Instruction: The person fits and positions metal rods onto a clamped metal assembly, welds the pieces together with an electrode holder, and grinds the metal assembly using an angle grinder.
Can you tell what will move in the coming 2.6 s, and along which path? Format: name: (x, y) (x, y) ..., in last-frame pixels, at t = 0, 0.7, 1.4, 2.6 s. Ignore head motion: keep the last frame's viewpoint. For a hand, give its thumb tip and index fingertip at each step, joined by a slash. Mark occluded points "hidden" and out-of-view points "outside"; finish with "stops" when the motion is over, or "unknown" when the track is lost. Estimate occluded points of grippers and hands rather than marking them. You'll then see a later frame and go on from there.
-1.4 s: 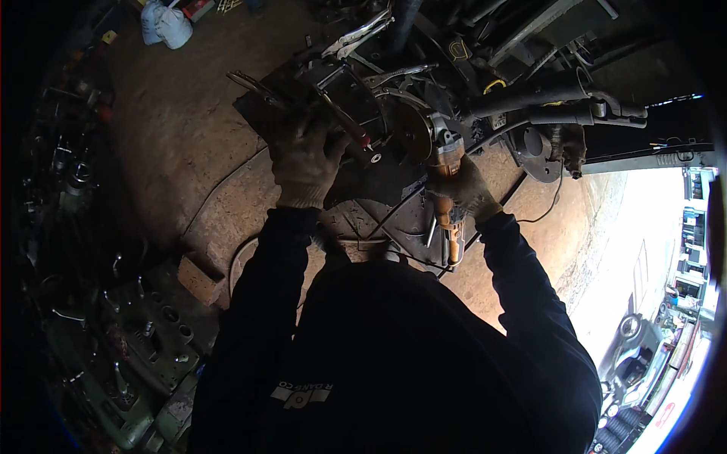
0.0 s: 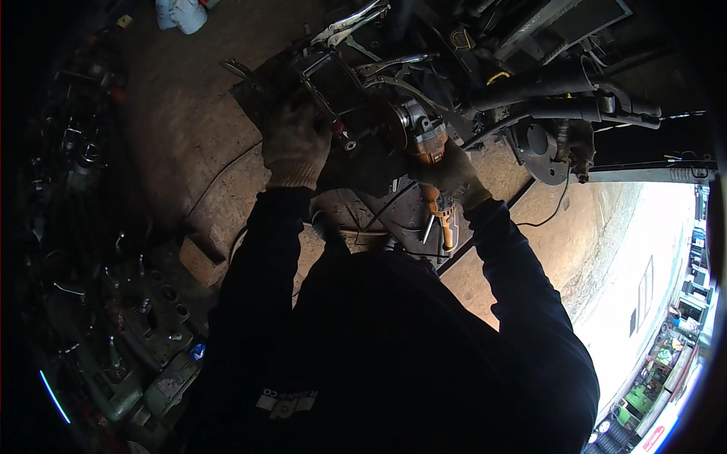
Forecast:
orange angle grinder: (427, 145) (423, 140) (441, 152) (426, 147)
right hand: (409, 171)/(419, 141) (404, 166)/(413, 135) (424, 180)/(429, 143) (406, 176)/(416, 138)

